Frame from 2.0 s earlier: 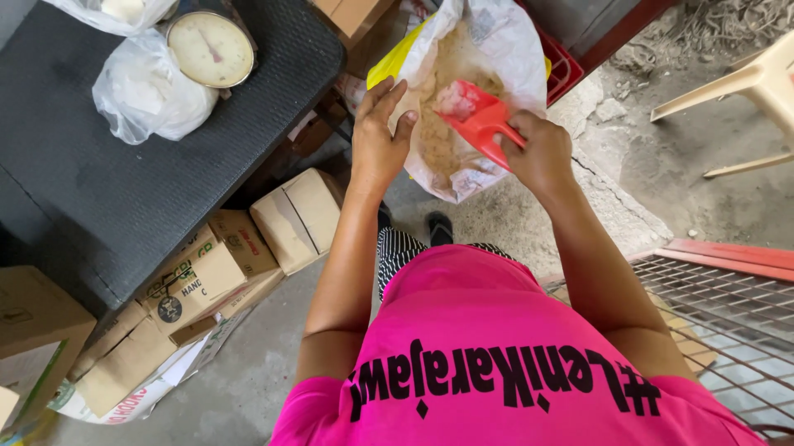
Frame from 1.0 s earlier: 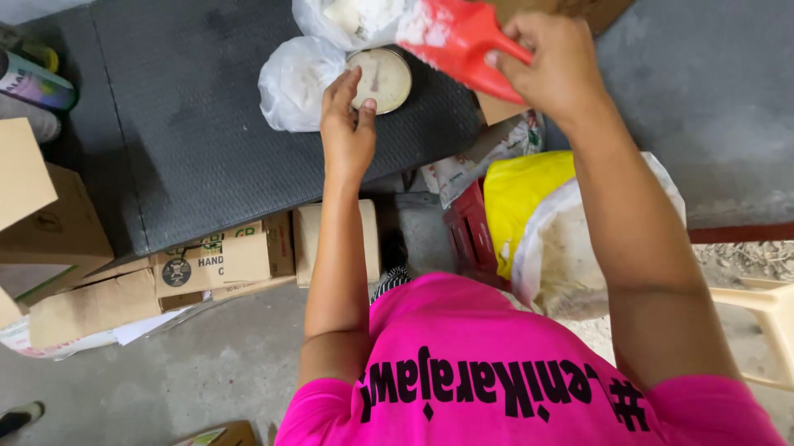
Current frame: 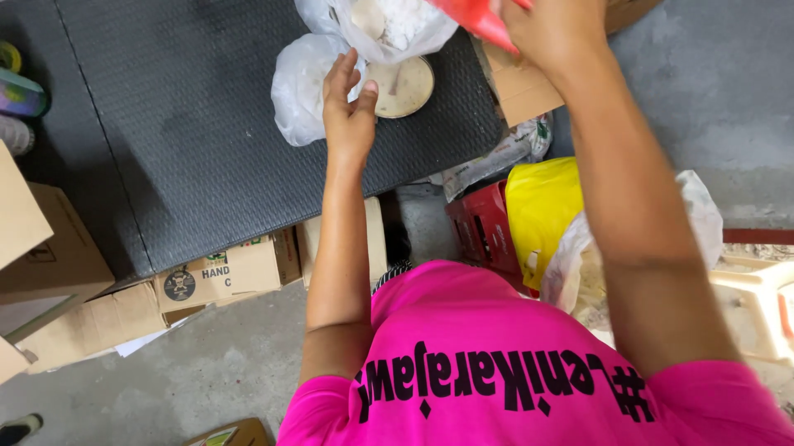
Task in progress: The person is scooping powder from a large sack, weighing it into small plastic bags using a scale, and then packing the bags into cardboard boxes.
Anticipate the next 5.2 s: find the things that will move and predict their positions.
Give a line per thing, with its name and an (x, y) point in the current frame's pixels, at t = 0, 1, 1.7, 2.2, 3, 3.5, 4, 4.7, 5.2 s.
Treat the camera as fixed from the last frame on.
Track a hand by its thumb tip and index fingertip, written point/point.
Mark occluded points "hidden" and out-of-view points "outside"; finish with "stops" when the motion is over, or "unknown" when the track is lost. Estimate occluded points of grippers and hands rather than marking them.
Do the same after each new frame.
red plastic scoop: hidden (663, 218) (594, 257) (594, 257) (594, 257) (594, 257) hidden hidden hidden
small translucent plastic bag of white powder: (387, 25) (387, 25) (387, 25) (387, 25) outside outside outside outside outside
left hand: (374, 85)/(353, 50) (569, 254)/(570, 217) (501, 240)/(499, 204) (401, 129)/(388, 89) (375, 32)/outside unknown

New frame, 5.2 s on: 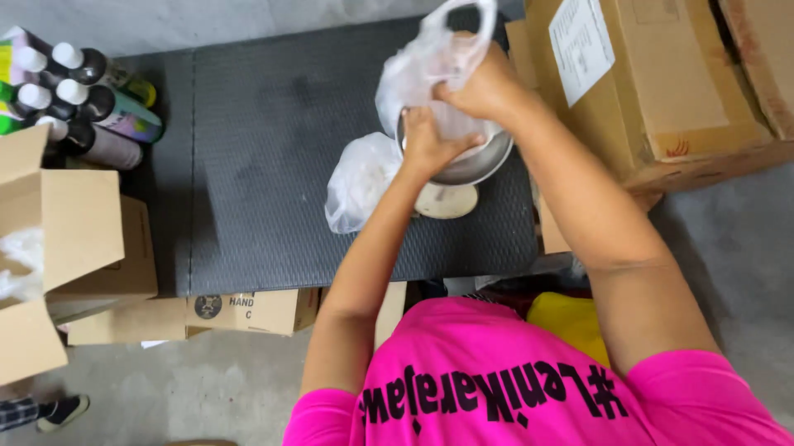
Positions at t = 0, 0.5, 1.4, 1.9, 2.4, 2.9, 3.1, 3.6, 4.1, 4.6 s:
small translucent plastic bag of white powder: (449, 102) (426, 88) (434, 118) (464, 126) (460, 155) (502, 143) (439, 164) (446, 125) (453, 120) (445, 138)
left hand: (478, 145)/(437, 99) (460, 113)/(450, 96) (424, 113)/(426, 96) (453, 125)/(451, 119) (462, 138)/(467, 116) (444, 105)/(454, 94) (432, 126)/(445, 100) (451, 94)/(451, 70) (449, 99)/(445, 86) (449, 120)/(440, 117)
right hand: (430, 95)/(435, 73) (421, 107)/(420, 93) (428, 105)/(428, 86) (461, 48)/(461, 40) (562, 147)/(560, 149) (487, 72)/(477, 69) (480, 92)/(484, 89) (451, 122)/(460, 116) (466, 96)/(466, 96) (456, 119)/(460, 119)

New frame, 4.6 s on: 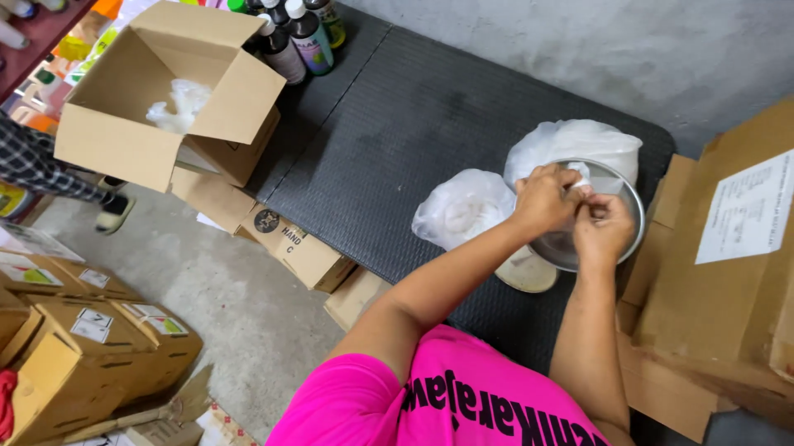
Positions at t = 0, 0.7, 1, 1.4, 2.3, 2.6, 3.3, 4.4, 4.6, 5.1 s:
small translucent plastic bag of white powder: (577, 204) (576, 225) (497, 234) (342, 260) (226, 239) (229, 180) (170, 59) (222, 95) (204, 97) (181, 111)
left hand: (589, 193)/(579, 187) (574, 195)/(582, 175) (501, 247)/(490, 204) (333, 268)/(317, 249) (190, 244)/(190, 232) (195, 178)/(194, 167) (134, 53)/(131, 43) (204, 76)/(208, 61) (179, 75)/(184, 53) (216, 173)/(227, 151)
right hand: (584, 197)/(587, 199) (582, 196)/(587, 198) (502, 231)/(507, 232) (330, 256)/(332, 259) (210, 233)/(209, 222) (221, 165)/(216, 158) (163, 43)/(157, 34) (226, 96)/(223, 79) (200, 98)/(203, 78) (222, 187)/(230, 162)

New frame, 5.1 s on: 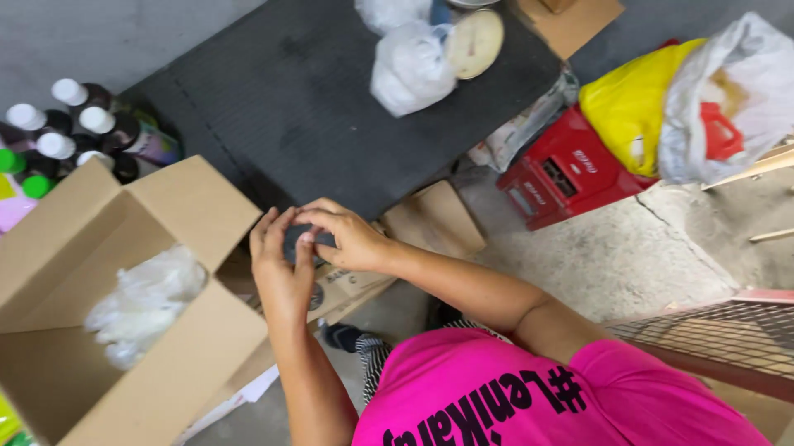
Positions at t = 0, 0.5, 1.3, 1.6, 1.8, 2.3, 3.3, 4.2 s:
empty translucent plastic bag: hidden hidden hidden hidden (451, 65) (425, 64) (429, 136) (427, 183)
left hand: (305, 234)/(288, 210) (470, 211)/(468, 181) (496, 137)/(508, 106) (488, 60)/(492, 35) (446, 68)/(445, 52) (424, 67)/(415, 54) (432, 141)/(408, 127) (423, 215)/(416, 215)
right hand: (313, 246)/(294, 221) (458, 210)/(457, 183) (488, 146)/(497, 114) (483, 73)/(481, 46) (453, 72)/(447, 50) (448, 78)/(436, 60) (450, 142)/(433, 136) (421, 139)/(414, 143)

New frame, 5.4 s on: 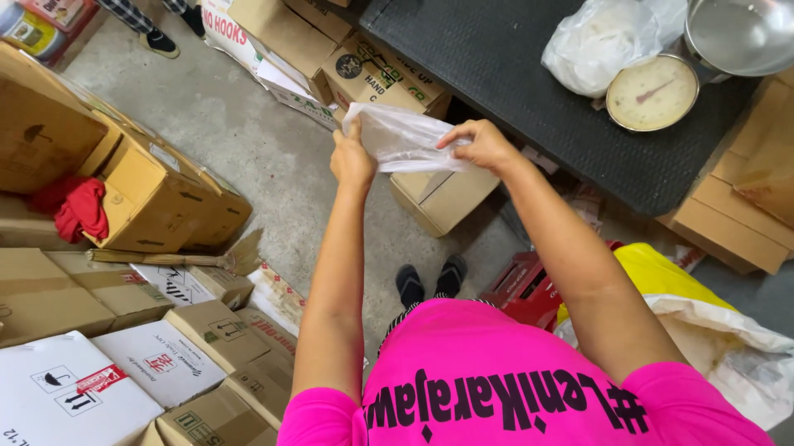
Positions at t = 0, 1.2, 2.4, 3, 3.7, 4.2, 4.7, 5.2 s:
empty translucent plastic bag: (403, 140) (460, 67) (428, 160) (646, 40) (724, 72) (748, 71) (762, 70) (746, 91)
left hand: (372, 154)/(358, 118) (421, 98)/(417, 88) (361, 168)/(364, 162) (547, 40)/(552, 9) (679, 83)/(697, 34) (676, 93)/(684, 46) (696, 95)/(732, 47) (733, 70)/(734, 58)
right hand: (452, 155)/(442, 139) (509, 57)/(499, 40) (484, 146)/(482, 131) (732, 73)/(765, 32) (760, 121)/(774, 64) (745, 88)/(751, 74) (693, 115)/(698, 103) (664, 123)/(675, 107)

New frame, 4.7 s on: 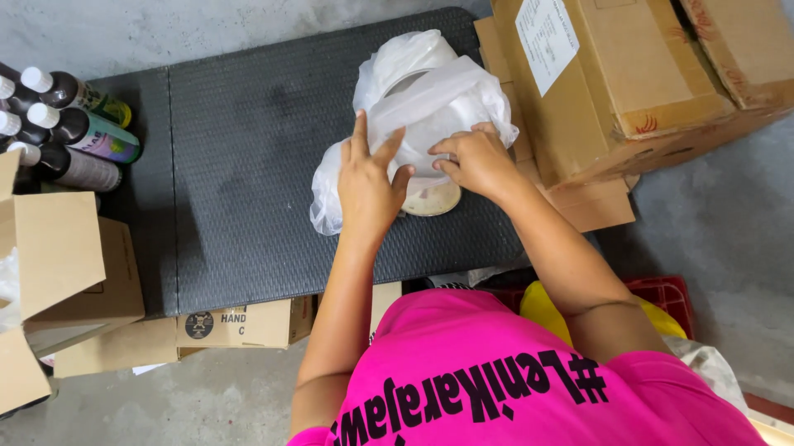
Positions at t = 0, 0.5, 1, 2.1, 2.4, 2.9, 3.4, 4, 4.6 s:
red plastic scoop: hidden hidden outside outside outside outside (661, 445) outside (556, 372)
empty translucent plastic bag: (440, 114) (454, 120) (470, 117) stops
left hand: (411, 174)/(397, 133) (423, 127)/(417, 121) (433, 175)/(429, 145) (606, 425)/(623, 391) (595, 387)/(586, 372) (609, 402)/(600, 394) (615, 413)/(602, 405) (617, 399)/(608, 380) (409, 236)/(402, 215)
right hand: (436, 166)/(432, 154) (430, 178)/(428, 158) (446, 209)/(450, 177) outside/(651, 445) (622, 443)/(669, 429) (634, 424)/(635, 418) (620, 418)/(625, 412) outside (574, 342)/(590, 336)

